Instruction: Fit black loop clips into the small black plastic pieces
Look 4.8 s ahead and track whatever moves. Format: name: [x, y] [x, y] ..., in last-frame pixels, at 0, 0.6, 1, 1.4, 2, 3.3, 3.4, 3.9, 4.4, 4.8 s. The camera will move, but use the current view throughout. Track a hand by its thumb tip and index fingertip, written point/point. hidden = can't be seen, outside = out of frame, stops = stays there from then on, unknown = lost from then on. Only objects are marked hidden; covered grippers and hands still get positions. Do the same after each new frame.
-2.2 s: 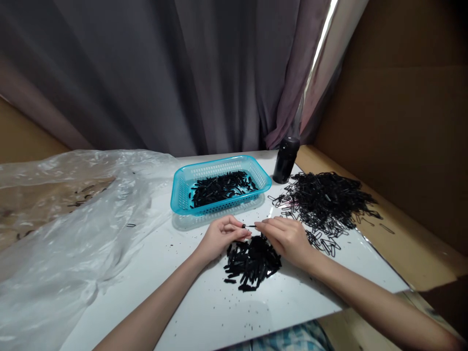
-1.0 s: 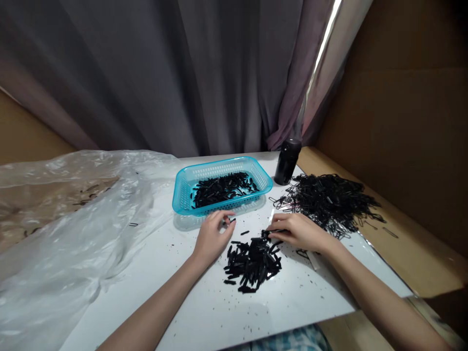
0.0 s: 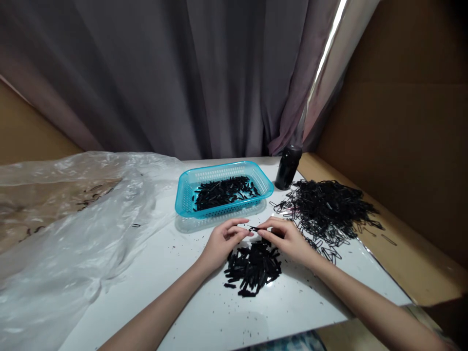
left hand: [249, 229]/[248, 222] [248, 227]/[248, 221] [248, 225]/[249, 222] [249, 229]/[248, 221] [251, 230]/[250, 226] [248, 229]/[241, 240] [248, 230]/[243, 239] [250, 233]/[245, 227] [250, 232]/[249, 230] [249, 233]/[249, 231]
right hand: [259, 230]/[256, 233] [260, 228]/[260, 234] [260, 227]/[260, 234] [261, 227]/[260, 233] [265, 223]/[263, 226] [261, 227]/[258, 226] [263, 227]/[259, 225] [264, 232]/[258, 231] stops

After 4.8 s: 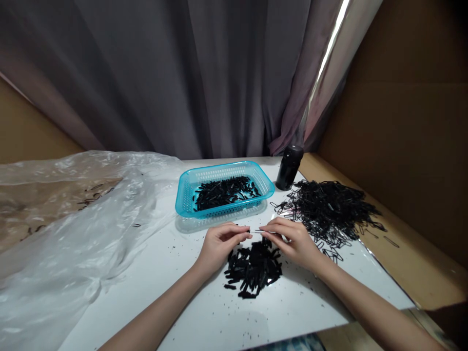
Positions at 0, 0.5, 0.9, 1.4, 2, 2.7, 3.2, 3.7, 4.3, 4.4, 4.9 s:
black metal tweezers: [269, 233] [266, 233] [272, 237] [273, 229] [270, 234] [272, 236] [273, 231] [272, 233] [271, 233] [272, 232] [285, 227]
left hand: [250, 234]/[250, 232] [250, 234]/[250, 231] [250, 232]/[250, 230] [252, 232]/[246, 223] [252, 234]/[239, 231] [254, 235]/[241, 233] [251, 232]/[242, 227] [251, 231]/[242, 227] [251, 231]/[242, 227] [252, 232]/[244, 228] [250, 235]/[242, 223]
right hand: [265, 235]/[258, 234] [267, 235]/[258, 235] [263, 238]/[259, 242] [267, 231]/[262, 231] [265, 236]/[260, 235] [265, 234]/[261, 238] [267, 233]/[261, 232] [267, 234]/[261, 233] [267, 233]/[261, 233] [267, 234]/[261, 233] [274, 229]/[270, 226]

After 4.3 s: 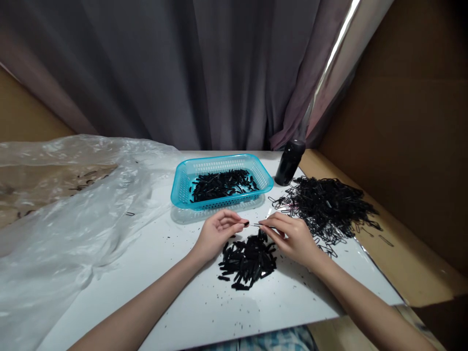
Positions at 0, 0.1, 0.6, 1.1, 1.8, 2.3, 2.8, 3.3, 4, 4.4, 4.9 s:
black metal tweezers: [268, 227] [268, 227] [283, 222] [277, 246] [279, 271] [270, 279] [269, 281] [267, 279] [271, 284] stops
small black plastic piece: [246, 224] [246, 222] [245, 223] [254, 252] [245, 268] [248, 275] [249, 275] [252, 277] stops
left hand: [247, 224]/[238, 220] [248, 226]/[240, 221] [246, 228]/[239, 216] [258, 257]/[251, 251] [239, 273]/[241, 283] [241, 278]/[246, 286] [241, 279]/[248, 288] [244, 283]/[254, 289] [244, 281]/[248, 288] [244, 283]/[250, 292] [243, 284]/[251, 293]
right hand: [264, 228]/[258, 227] [264, 228]/[257, 227] [271, 224]/[267, 220] [258, 245]/[254, 249] [277, 279]/[265, 266] [283, 292]/[268, 282] [289, 296]/[269, 283] [293, 294]/[269, 280] [290, 299]/[272, 286] stops

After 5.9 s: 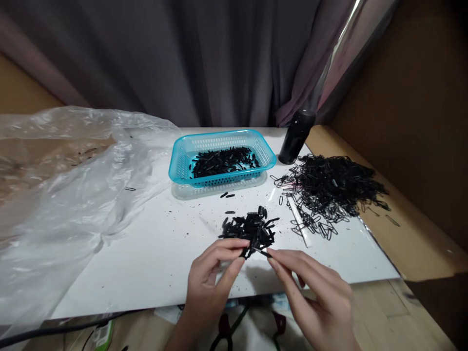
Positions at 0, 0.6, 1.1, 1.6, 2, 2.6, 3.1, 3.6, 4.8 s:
black metal tweezers: [268, 255] [262, 262] [261, 265] [261, 264] [272, 269] [270, 268] [271, 260] [287, 260] [285, 262]
small black plastic piece: [245, 253] [244, 256] [244, 255] [244, 255] [244, 249] [247, 255] [247, 257] [201, 211] [239, 200]
left hand: [241, 257]/[245, 263] [239, 259]/[243, 264] [240, 260]/[243, 264] [240, 260]/[244, 264] [241, 255]/[246, 259] [242, 260]/[245, 264] [242, 262]/[247, 267] [200, 224]/[202, 227] [229, 212]/[236, 204]
right hand: [280, 264]/[269, 259] [275, 273]/[260, 261] [276, 277]/[262, 267] [279, 277]/[261, 267] [280, 275]/[267, 273] [281, 279]/[267, 266] [283, 273]/[270, 259] [288, 268]/[279, 257] [286, 269]/[274, 259]

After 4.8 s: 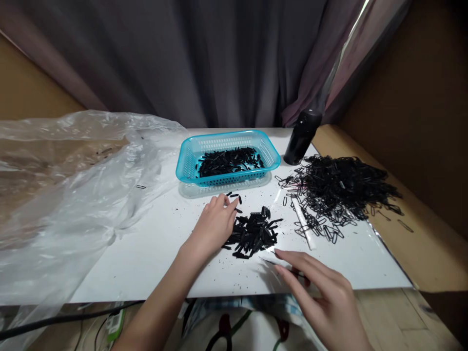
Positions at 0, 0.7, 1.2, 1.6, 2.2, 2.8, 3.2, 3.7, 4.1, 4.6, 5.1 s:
black metal tweezers: [285, 262] [299, 260] [295, 259] [284, 259] [271, 261] [270, 260] [270, 261] [273, 282] [275, 264] stops
small black plastic piece: hidden [255, 228] [256, 238] [258, 246] [249, 250] [253, 249] [253, 252] [255, 248] [254, 255] stops
left hand: [232, 211]/[240, 204] [250, 230]/[254, 225] [252, 243]/[257, 241] [252, 249]/[254, 259] [243, 251]/[241, 265] [245, 254]/[251, 261] [245, 260]/[252, 265] [247, 255]/[254, 263] [250, 259]/[253, 267] stops
right hand: [286, 270]/[274, 259] [289, 261]/[281, 251] [289, 261]/[279, 253] [286, 263]/[275, 256] [282, 274]/[269, 264] [285, 275]/[271, 263] [285, 278]/[269, 267] [275, 281]/[268, 281] [289, 280]/[275, 268] [292, 284]/[272, 270] [296, 284]/[273, 270]

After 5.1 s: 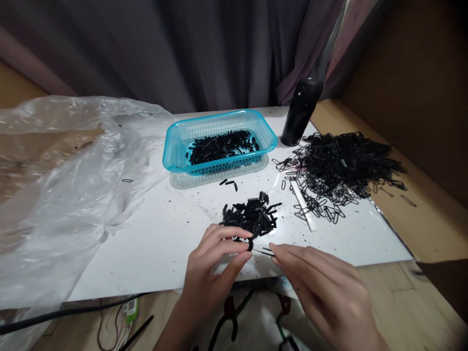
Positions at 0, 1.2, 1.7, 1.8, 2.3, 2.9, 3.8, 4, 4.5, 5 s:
black metal tweezers: [271, 253] [273, 259] [281, 250] [274, 252] [280, 252] [284, 250] [272, 249] [271, 248] [263, 246] [264, 247]
small black plastic piece: [250, 245] [257, 252] [253, 243] [253, 244] [239, 217] [229, 187] stops
small black plastic piece: hidden hidden hidden hidden hidden [228, 211] [239, 232] [241, 235] [242, 238] [243, 238]
left hand: [248, 248]/[251, 254] [252, 250]/[257, 262] [249, 246]/[251, 258] [249, 247]/[252, 257] [236, 224]/[239, 231] [226, 211]/[226, 215] [234, 226]/[233, 216] [236, 228]/[235, 219] [238, 232]/[234, 225] [240, 233]/[232, 230]
right hand: [297, 270]/[271, 258] [296, 273]/[274, 266] [287, 259]/[276, 253] [285, 261]/[272, 254] [286, 261]/[275, 251] [288, 257]/[277, 251] [267, 255]/[258, 244] [268, 255]/[257, 243] [274, 257]/[260, 248] [269, 256]/[258, 249]

